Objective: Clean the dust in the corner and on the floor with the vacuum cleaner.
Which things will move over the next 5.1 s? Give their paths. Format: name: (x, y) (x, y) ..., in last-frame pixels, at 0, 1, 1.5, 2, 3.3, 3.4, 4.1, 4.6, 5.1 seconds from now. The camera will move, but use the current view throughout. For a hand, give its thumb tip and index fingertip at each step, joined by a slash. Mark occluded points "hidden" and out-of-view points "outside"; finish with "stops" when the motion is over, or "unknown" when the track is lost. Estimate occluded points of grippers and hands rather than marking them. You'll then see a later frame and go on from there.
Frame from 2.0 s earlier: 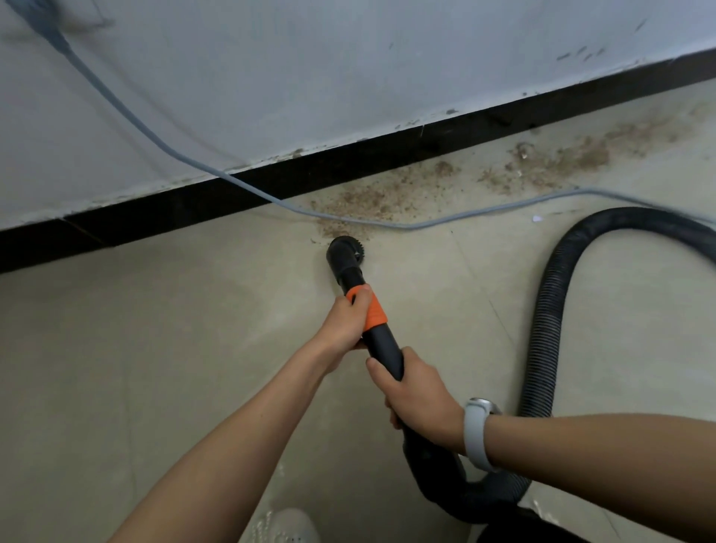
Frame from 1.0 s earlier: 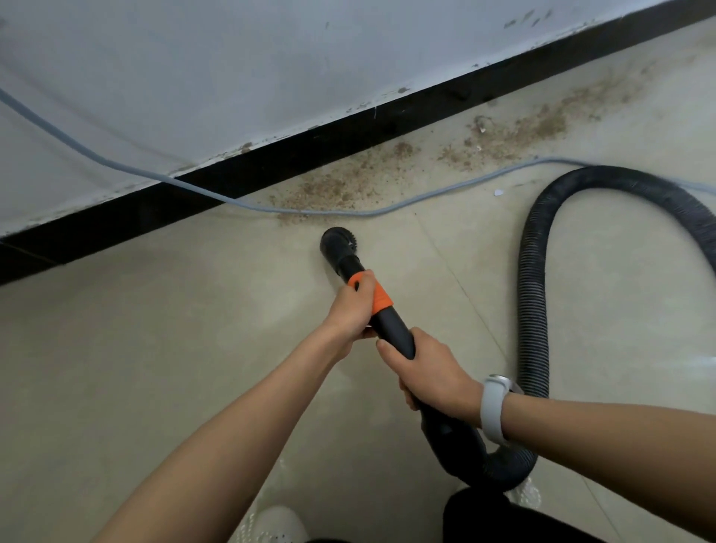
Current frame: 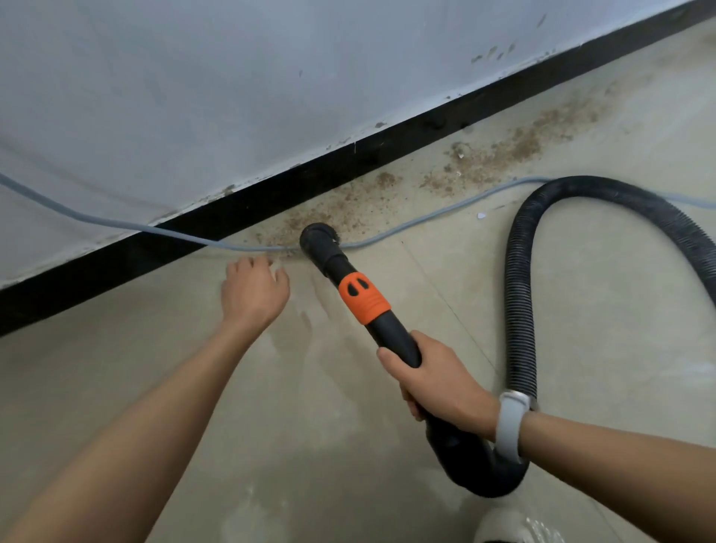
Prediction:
black vacuum hose wand with orange collar and brush nozzle: (365, 298) (376, 264) (330, 311) (355, 333) (329, 322) (302, 328) (351, 293) (331, 308) (309, 287)
grey power cord: (285, 249) (377, 368) (314, 422) (300, 429) (302, 414) stops
left hand: (278, 261)/(264, 259) (367, 358)/(381, 357) (306, 413)/(319, 411) (282, 440)/(293, 432) (294, 394)/(279, 351) stops
right hand: (377, 349)/(396, 359) (375, 313)/(392, 319) (333, 354)/(354, 352) (373, 373)/(388, 362) (332, 354)/(358, 350) (308, 360)/(335, 355) (354, 322)/(378, 321) (336, 339)/(360, 333) (313, 318)/(337, 314)

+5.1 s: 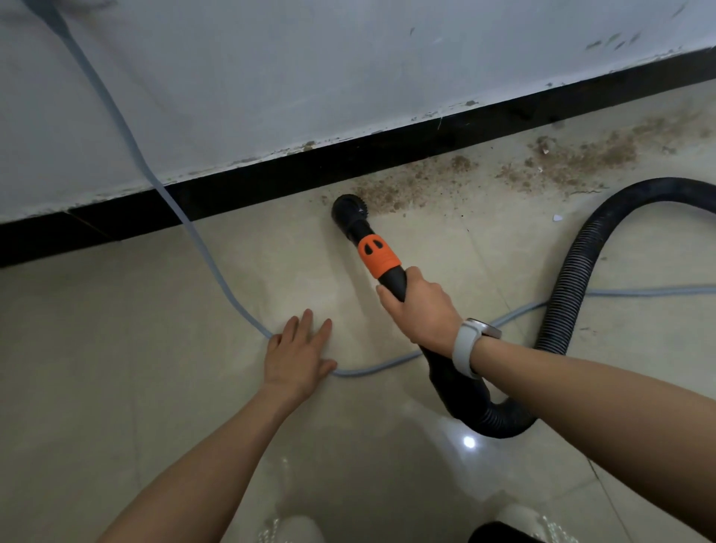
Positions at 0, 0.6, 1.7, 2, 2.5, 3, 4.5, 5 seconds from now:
black vacuum hose wand with orange collar and brush nozzle: (378, 255) (448, 245) (386, 221) (435, 207) (369, 234) (376, 236) (424, 259) (498, 288)
grey power cord: (341, 374) (342, 374) (342, 370) (343, 371) (343, 370) (342, 373) (573, 296) (573, 296)
left hand: (334, 356)/(327, 312) (336, 355)/(328, 311) (335, 352)/(327, 312) (335, 352)/(327, 311) (335, 352)/(328, 311) (335, 354)/(327, 312) (433, 257)/(432, 253) (508, 285)/(499, 280)
right hand: (376, 287)/(400, 288) (439, 272)/(461, 282) (385, 248)/(406, 250) (429, 233)/(448, 239) (374, 264)/(397, 261) (375, 265)/(397, 267) (430, 309)/(449, 313) (501, 345)/(522, 357)

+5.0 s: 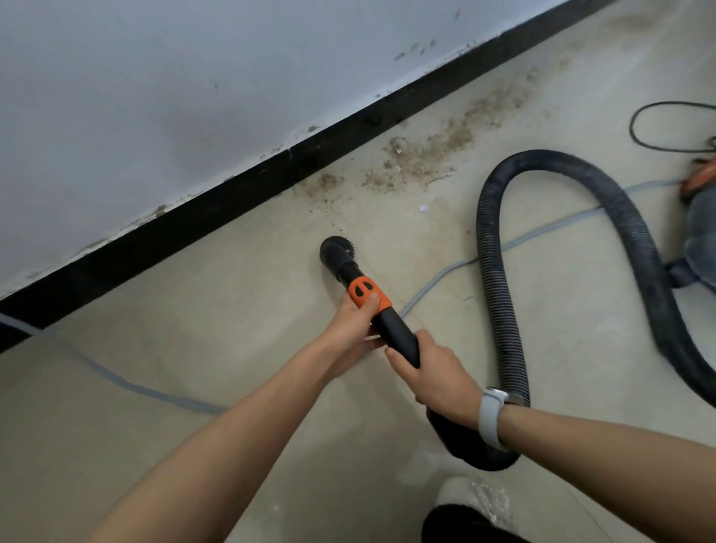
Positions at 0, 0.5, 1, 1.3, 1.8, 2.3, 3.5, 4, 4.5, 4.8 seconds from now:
black vacuum hose wand with orange collar and brush nozzle: (370, 297) (346, 290) (378, 253) (386, 280) (390, 272) (370, 274) (307, 224) (335, 215) (324, 220) (324, 218)
left hand: (377, 291)/(374, 286) (351, 286)/(360, 290) (382, 250)/(385, 251) (392, 277)/(388, 279) (392, 268)/(389, 270) (372, 271)/(372, 271) (303, 226)/(311, 229) (333, 216)/(332, 216) (324, 218)/(320, 219) (325, 215)/(320, 218)
right hand: (383, 349)/(406, 351) (354, 338)/(383, 343) (383, 297)/(402, 306) (399, 328)/(412, 336) (402, 318)/(414, 330) (388, 320)/(401, 323) (332, 262)/(352, 257) (359, 251)/(376, 251) (348, 255)/(362, 260) (347, 251)/(359, 259)

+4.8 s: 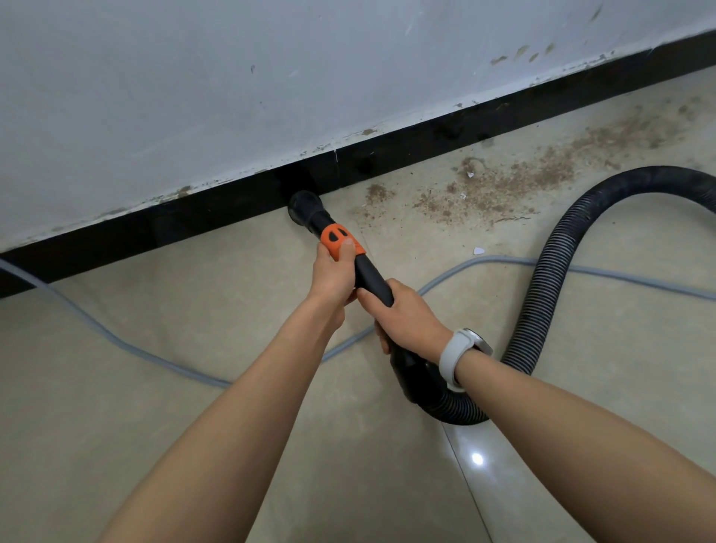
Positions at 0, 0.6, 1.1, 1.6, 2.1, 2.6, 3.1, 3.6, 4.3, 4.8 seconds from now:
black vacuum hose wand with orange collar and brush nozzle: (342, 242) (385, 231) (407, 222) (435, 212) (378, 252) (395, 306) (368, 242) (394, 308) (407, 299) (423, 306)
left hand: (345, 238)/(343, 238) (387, 230)/(387, 227) (408, 221)/(407, 217) (437, 210)/(439, 208) (379, 250)/(377, 239) (397, 305)/(399, 291) (370, 238)/(375, 242) (395, 305)/(401, 294) (410, 297)/(416, 286) (424, 303)/(430, 295)
right hand: (355, 290)/(370, 301) (393, 280)/(409, 295) (413, 269)/(428, 285) (436, 259)/(451, 275) (393, 307)/(411, 313) (392, 369)/(414, 382) (365, 290)/(383, 302) (388, 370)/(408, 385) (400, 361)/(421, 377) (409, 367)/(427, 382)

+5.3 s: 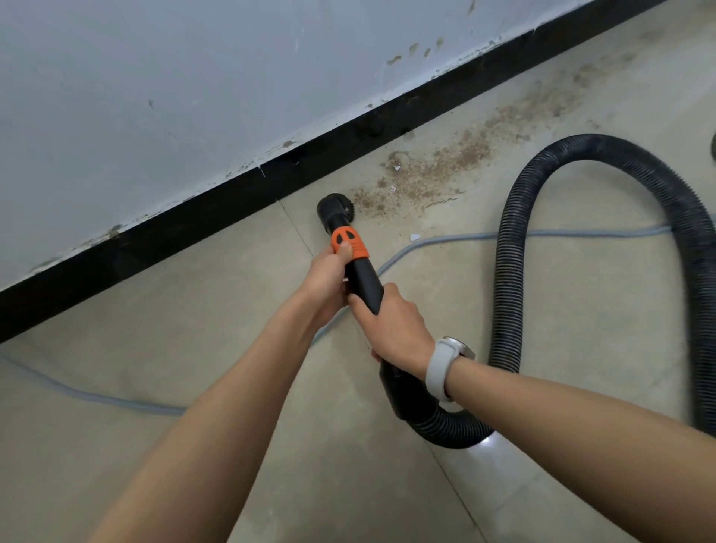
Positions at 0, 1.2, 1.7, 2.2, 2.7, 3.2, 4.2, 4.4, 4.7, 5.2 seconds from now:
black vacuum hose wand with orange collar and brush nozzle: (350, 245) (377, 266) (416, 202) (456, 211) (474, 215) (515, 349) (615, 397) (596, 445) (571, 419) (497, 403)
grey power cord: (392, 262) (392, 262) (372, 278) (389, 273) (465, 419) (420, 413) (396, 395) stops
left hand: (349, 241)/(357, 244) (376, 263)/(386, 259) (367, 281)/(357, 272) (380, 275)/(380, 270) (456, 418)/(476, 409) (435, 430)/(438, 399) (422, 386)/(408, 323) (410, 390)/(385, 330) (394, 411)/(380, 348) (393, 424)/(370, 354)
right hand: (347, 292)/(370, 303) (373, 318)/(397, 328) (418, 260)/(440, 271) (464, 260)/(486, 266) (492, 264)/(512, 265) (567, 404)/(579, 380) (600, 408)/(606, 368) (584, 461)/(580, 414) (562, 434)/(564, 390) (490, 421)/(492, 383)

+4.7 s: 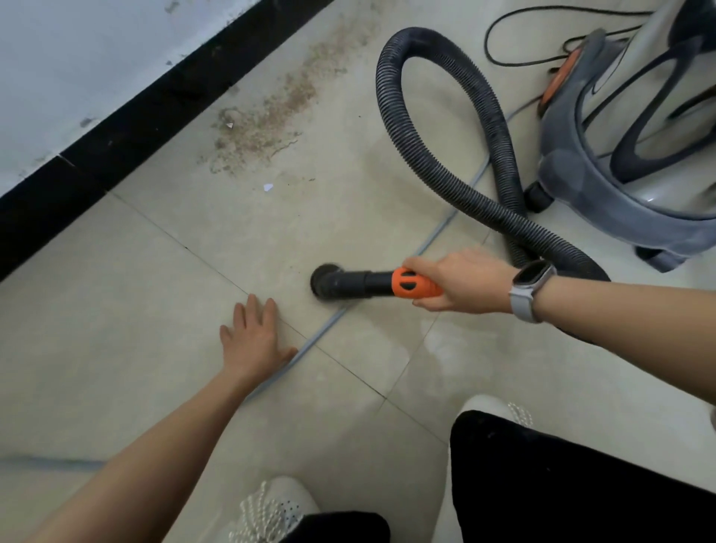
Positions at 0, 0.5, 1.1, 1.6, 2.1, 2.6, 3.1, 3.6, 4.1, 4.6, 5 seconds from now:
black vacuum hose wand with orange collar and brush nozzle: (415, 283) (361, 294) (330, 228) (327, 204) (319, 203) (320, 175) (333, 159) (312, 164) (265, 176) (259, 188) (260, 155)
left hand: (297, 343)/(266, 296) (297, 354)/(259, 305) (291, 348)/(240, 299) (268, 335)/(219, 293) (257, 320)/(207, 274) (252, 306)/(203, 266) (255, 305)/(200, 251) (259, 299)/(200, 248) stops
right hand: (411, 296)/(406, 265) (358, 309)/(354, 281) (325, 240)/(333, 217) (315, 216)/(333, 198) (308, 217)/(325, 197) (309, 186)/(330, 173) (321, 169)/(342, 154) (299, 176)/(318, 159) (256, 186)/(271, 169) (252, 200)/(264, 179) (251, 166)/(267, 151)

